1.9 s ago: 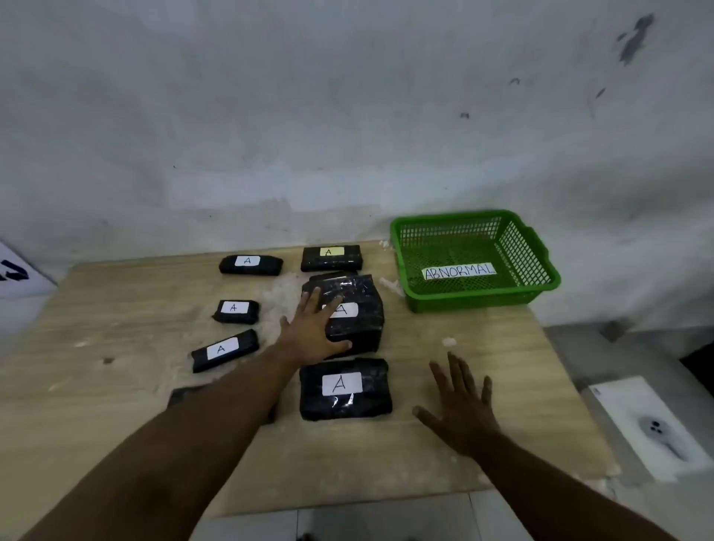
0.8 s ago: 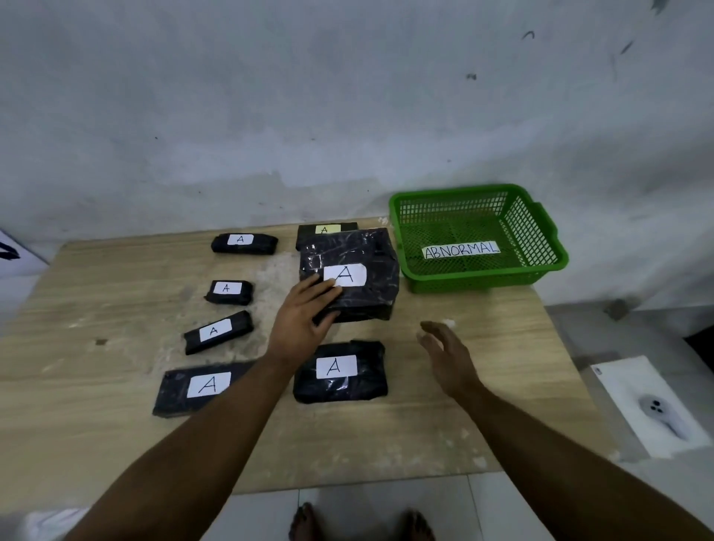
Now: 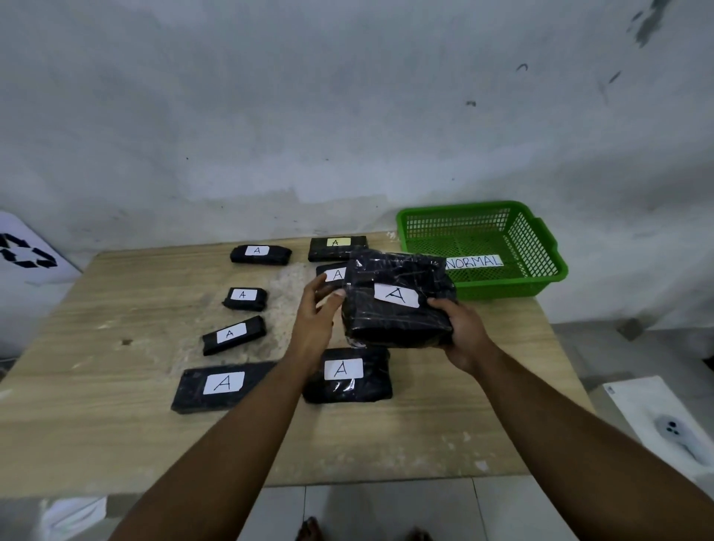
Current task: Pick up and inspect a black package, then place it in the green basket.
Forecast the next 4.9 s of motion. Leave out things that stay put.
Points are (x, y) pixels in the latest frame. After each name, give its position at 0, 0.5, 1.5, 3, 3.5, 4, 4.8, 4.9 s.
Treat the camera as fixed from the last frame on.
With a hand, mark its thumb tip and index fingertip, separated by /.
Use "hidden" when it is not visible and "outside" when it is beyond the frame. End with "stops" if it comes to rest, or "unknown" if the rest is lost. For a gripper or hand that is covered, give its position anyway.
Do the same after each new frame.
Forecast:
large black box package: (398, 299) (388, 299) (405, 316) (393, 310) (406, 299) (392, 288) (390, 297) (378, 286)
left hand: (343, 292)/(332, 278) (365, 311)/(341, 285) (379, 316)/(348, 271) (376, 305)/(378, 288) (394, 323)/(353, 267) (364, 326)/(372, 274) (372, 314)/(336, 272) (367, 309)/(331, 271)
right hand: (427, 302)/(424, 297) (451, 287)/(427, 293) (428, 326)/(426, 306) (426, 285)/(428, 270) (454, 287)/(457, 283) (456, 282)/(445, 287) (438, 288)/(446, 281) (439, 283)/(447, 278)

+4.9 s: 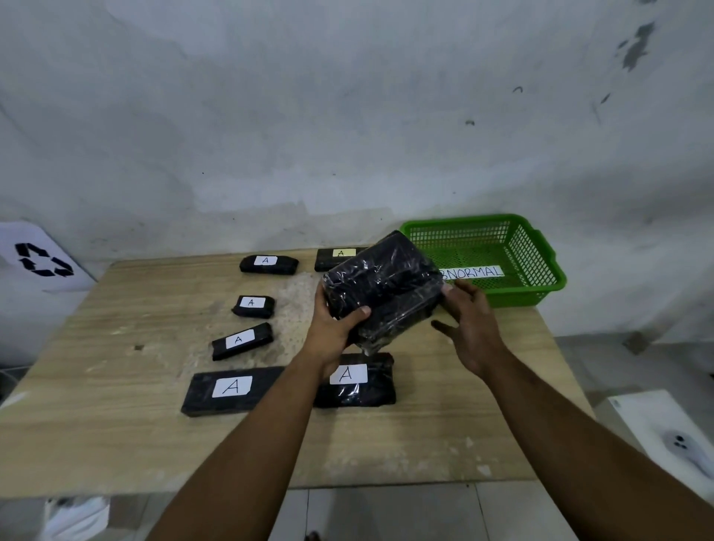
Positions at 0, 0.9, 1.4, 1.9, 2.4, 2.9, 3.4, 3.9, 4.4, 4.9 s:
large black box package: (383, 291) (403, 301) (385, 312) (386, 311) (400, 303) (401, 321) (398, 285) (433, 235) (452, 247) (440, 250)
left hand: (372, 313)/(338, 277) (376, 288)/(352, 263) (359, 276)/(364, 292) (369, 294)/(361, 288) (342, 289)/(352, 295) (365, 305)/(368, 313) (377, 295)/(366, 279) (387, 291)/(363, 271) (362, 327)/(317, 293) (360, 333)/(316, 299)
right hand: (440, 288)/(448, 284) (419, 318)/(440, 288) (397, 352)/(419, 267) (414, 305)/(418, 280) (454, 308)/(448, 275) (460, 302)/(441, 279) (404, 316)/(390, 279) (445, 258)/(434, 231) (462, 264)/(453, 244) (454, 268)/(440, 251)

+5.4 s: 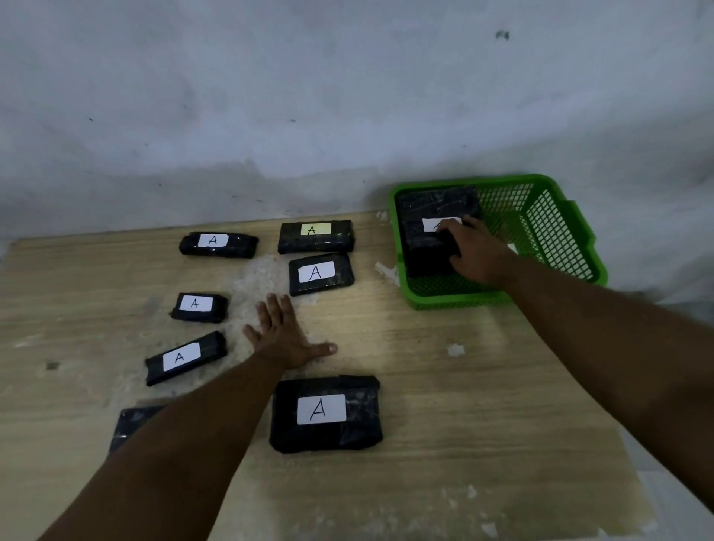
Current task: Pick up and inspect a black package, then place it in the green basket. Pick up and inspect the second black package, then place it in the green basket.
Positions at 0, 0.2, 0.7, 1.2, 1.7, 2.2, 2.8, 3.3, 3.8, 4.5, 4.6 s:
medium black wrapped package: (326, 414) (326, 414) (326, 414) (329, 414) (366, 426) (388, 412) (398, 384) (406, 388) (398, 398) stops
left hand: (337, 346)/(282, 295) (333, 334)/(284, 296) (338, 414)/(323, 340) (319, 467)/(312, 380) (345, 481)/(341, 391) (339, 429)/(329, 380) (367, 424)/(355, 399) (365, 411)/(380, 413) (372, 397)/(380, 405) (370, 409)/(353, 360) (349, 386)/(336, 356)
right hand: (456, 262)/(443, 233) (448, 253)/(441, 213) (396, 405)/(397, 355) (402, 461)/(419, 400) (409, 416)/(411, 388) (443, 401)/(433, 391) (414, 400)/(407, 383) (417, 399)/(409, 383) (414, 411)/(399, 398) (437, 382)/(423, 383) (437, 383)/(426, 388)

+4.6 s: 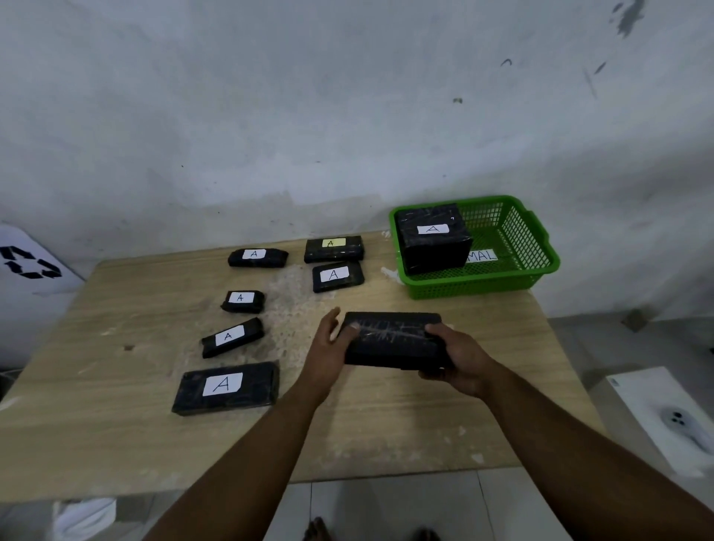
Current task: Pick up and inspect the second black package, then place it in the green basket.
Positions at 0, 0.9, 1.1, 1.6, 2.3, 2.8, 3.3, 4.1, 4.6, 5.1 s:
medium black wrapped package: (395, 340) (400, 337) (395, 343) (391, 334) (403, 329) (397, 320) (383, 329) (392, 344) (417, 324) (474, 246)
left hand: (359, 326)/(350, 313) (367, 318)/(359, 322) (370, 324)/(366, 327) (368, 330)/(368, 317) (369, 333)/(370, 313) (353, 320)/(355, 307) (339, 319)/(349, 332) (357, 333)/(351, 335) (371, 296)/(377, 304) (412, 320)/(386, 288)
right hand: (424, 327)/(416, 335) (411, 337)/(415, 325) (406, 339)/(412, 324) (443, 312)/(415, 325) (436, 316)/(432, 317) (432, 329)/(429, 330) (427, 323)/(423, 314) (419, 331)/(419, 320) (407, 349)/(417, 302) (457, 246)/(481, 229)

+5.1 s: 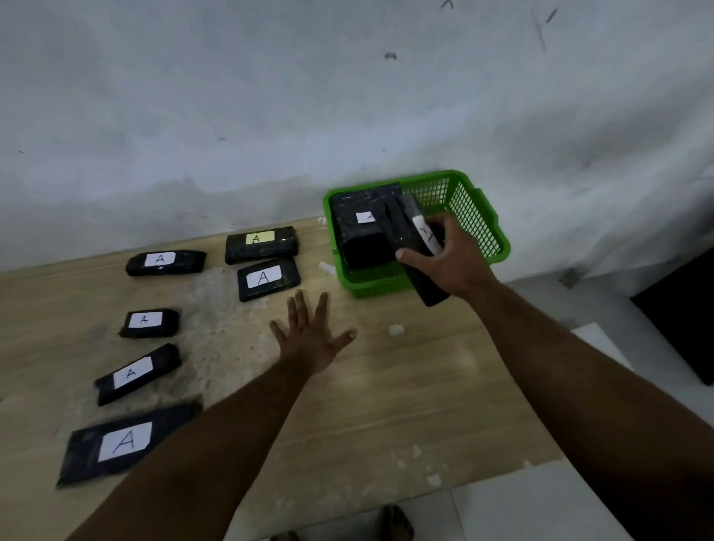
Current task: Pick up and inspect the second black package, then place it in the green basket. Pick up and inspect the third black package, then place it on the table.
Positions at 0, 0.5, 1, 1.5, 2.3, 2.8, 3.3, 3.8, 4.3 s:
medium black wrapped package: (419, 245) (440, 210) (435, 220) (436, 225) (437, 231) stops
long flat black package: (128, 443) (128, 443) (128, 443) (128, 443) (128, 443) (128, 443) (146, 438) (230, 399) (282, 374)
left hand: (356, 329)/(324, 292) (357, 321)/(327, 289) (356, 322)/(327, 288) (356, 323)/(326, 290) (282, 353)/(280, 338) (206, 454)/(178, 383) (183, 455)/(175, 397) (267, 419)/(261, 356) (220, 365)/(220, 341)
right hand: (399, 249)/(427, 222) (418, 205)/(454, 194) (421, 228)/(443, 210) (423, 222)/(445, 209) (311, 395)/(317, 348) (293, 444)/(303, 382) (295, 442)/(303, 380) (286, 381)/(295, 358) (346, 362)/(336, 358)

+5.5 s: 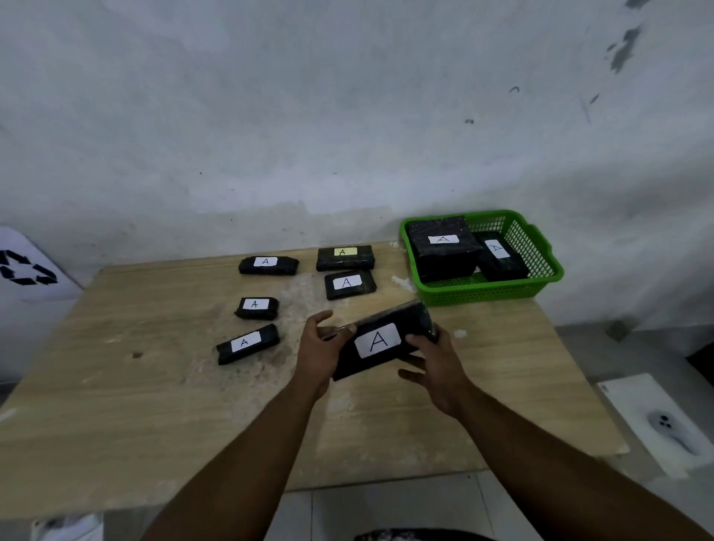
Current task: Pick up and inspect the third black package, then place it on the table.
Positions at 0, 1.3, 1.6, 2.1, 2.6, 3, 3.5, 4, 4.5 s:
long flat black package: (380, 339) (394, 345) (395, 344) (384, 342) (392, 341) (390, 333) (388, 342) (389, 344) (398, 338)
left hand: (355, 327)/(334, 314) (355, 326)/(352, 327) (366, 333)/(352, 328) (355, 347)/(340, 328) (340, 345)/(349, 328) (345, 339)/(349, 325) (352, 329)/(347, 338) (359, 341)/(351, 328) (349, 329)/(351, 323)
right hand: (407, 338)/(420, 328) (413, 338)/(431, 326) (408, 339)/(429, 321) (421, 338)/(426, 320) (443, 334)/(434, 321) (417, 335)/(429, 323) (405, 347)/(427, 320) (425, 329)/(423, 326) (444, 322)/(434, 327)

